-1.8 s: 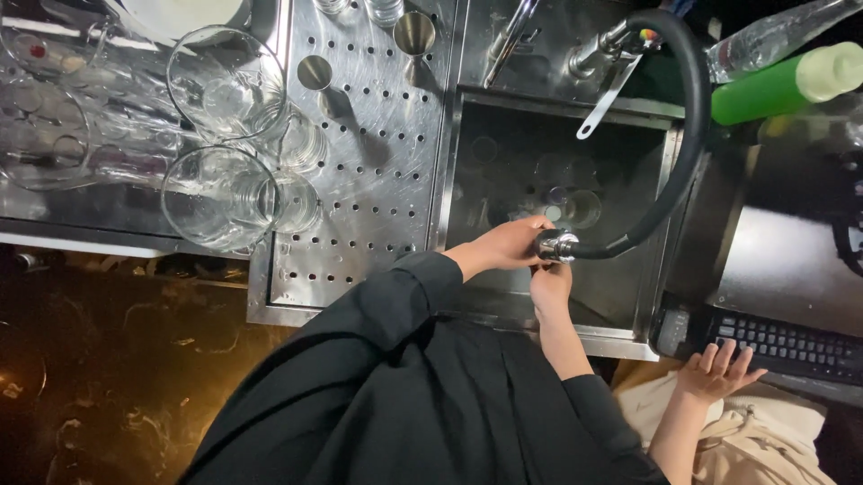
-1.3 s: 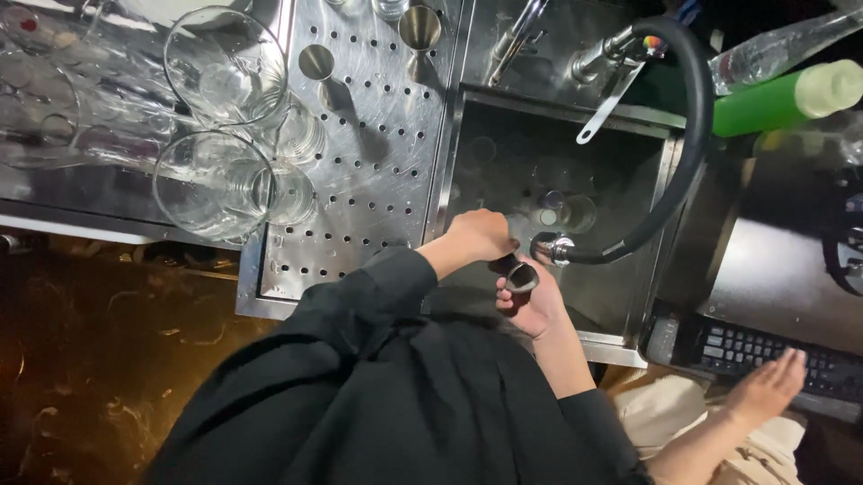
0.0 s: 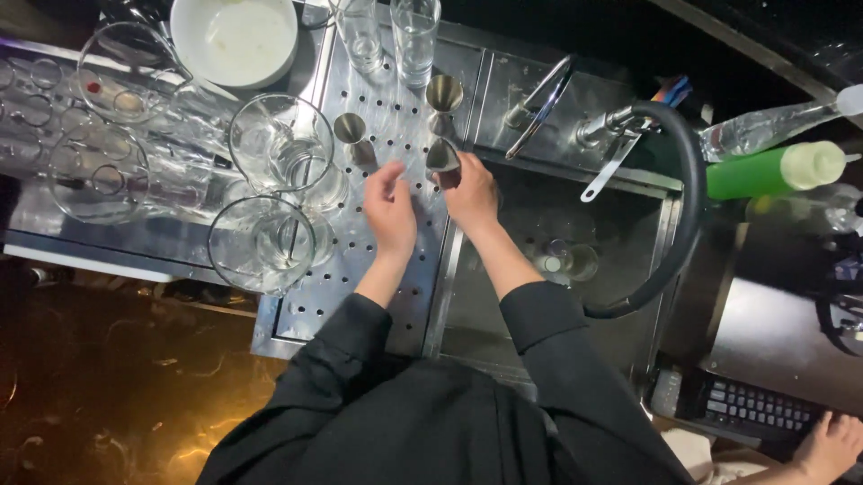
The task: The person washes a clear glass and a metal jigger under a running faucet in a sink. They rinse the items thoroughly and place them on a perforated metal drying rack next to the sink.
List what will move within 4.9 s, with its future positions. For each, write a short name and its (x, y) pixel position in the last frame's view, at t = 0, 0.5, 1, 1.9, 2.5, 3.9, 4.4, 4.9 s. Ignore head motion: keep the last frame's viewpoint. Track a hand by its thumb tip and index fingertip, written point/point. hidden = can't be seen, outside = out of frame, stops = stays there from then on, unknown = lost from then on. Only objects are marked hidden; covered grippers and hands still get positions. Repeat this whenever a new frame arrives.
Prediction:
small steel jigger: (352, 133) (358, 117) (419, 211) (549, 293) (547, 281) (537, 288) (530, 286) (519, 289)
left hand: (399, 184)/(398, 164) (374, 117)/(346, 108) (439, 193)/(426, 192) (537, 293)/(552, 289) (562, 290)/(562, 266) (545, 305)/(551, 278) (532, 301)/(527, 279) (514, 299)/(511, 283)
right hand: (437, 173)/(446, 156) (459, 258)/(464, 234) (493, 297)/(496, 278) (532, 306)/(546, 297) (535, 287)/(526, 286) (625, 157)/(663, 128) (609, 177)/(657, 146) (690, 317)/(649, 270)

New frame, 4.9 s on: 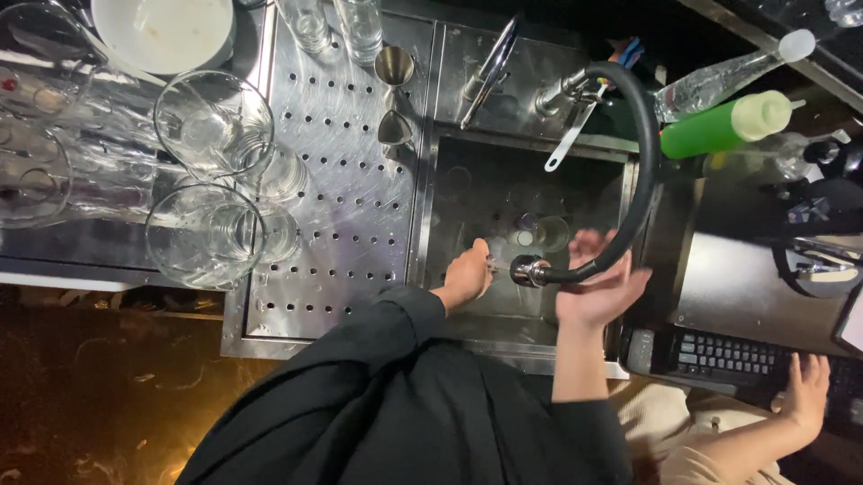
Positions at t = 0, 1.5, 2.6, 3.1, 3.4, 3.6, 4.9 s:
dark steel jigger: (394, 133) (394, 133) (394, 133) (394, 133) (394, 133) (394, 133) (461, 261)
small steel jigger: (489, 265) (478, 231) (472, 279) (394, 181) (372, 159) (367, 150) (439, 246)
large gold-lined jigger: (394, 73) (394, 73) (394, 73) (394, 73) (394, 73) (394, 73) (456, 224)
black flexible faucet hose: (647, 168) (629, 182) (626, 175) stops
left hand: (487, 277)/(482, 261) (480, 239)/(474, 223) (473, 255)/(476, 265) (409, 195)/(399, 169) (394, 161)/(376, 152) (388, 142)/(368, 140) (356, 223)/(365, 204)
right hand: (650, 275)/(610, 233) (550, 242)/(542, 256) (617, 143)/(616, 112) (667, 245)/(704, 212) (443, 256)/(439, 236) (386, 168)/(386, 125) (467, 230)/(473, 232)

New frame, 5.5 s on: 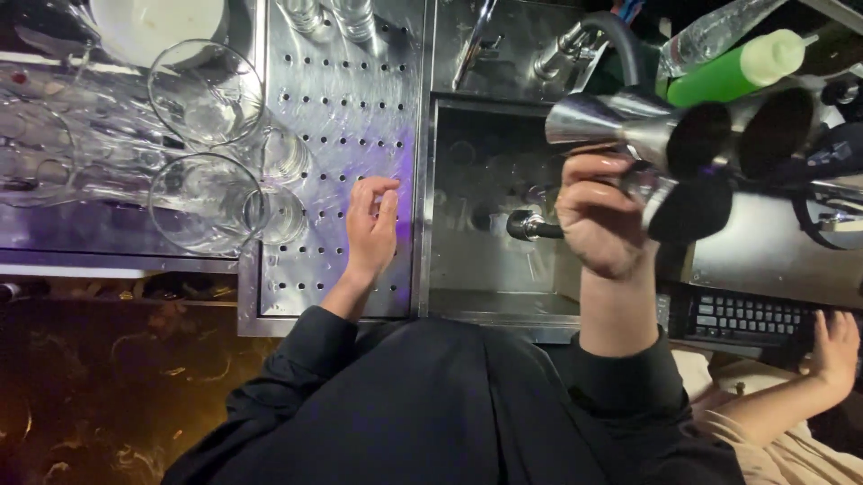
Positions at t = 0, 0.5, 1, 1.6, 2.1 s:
dark steel jigger: (674, 202) (497, 220) (502, 230) (495, 265) (497, 297)
small steel jigger: (634, 132) (474, 186) (488, 212) (481, 249) (479, 284)
large gold-lined jigger: (742, 128) (511, 178) (525, 183) (521, 223) (517, 255)
left hand: (390, 192)/(396, 187) (423, 203)/(427, 201) (439, 217)/(441, 211) (436, 247)/(439, 241) (396, 326)/(399, 323)
right hand: (643, 155)/(631, 140) (545, 190)/(533, 192) (492, 214)/(503, 203) (492, 252)/(501, 249) (485, 287)/(501, 282)

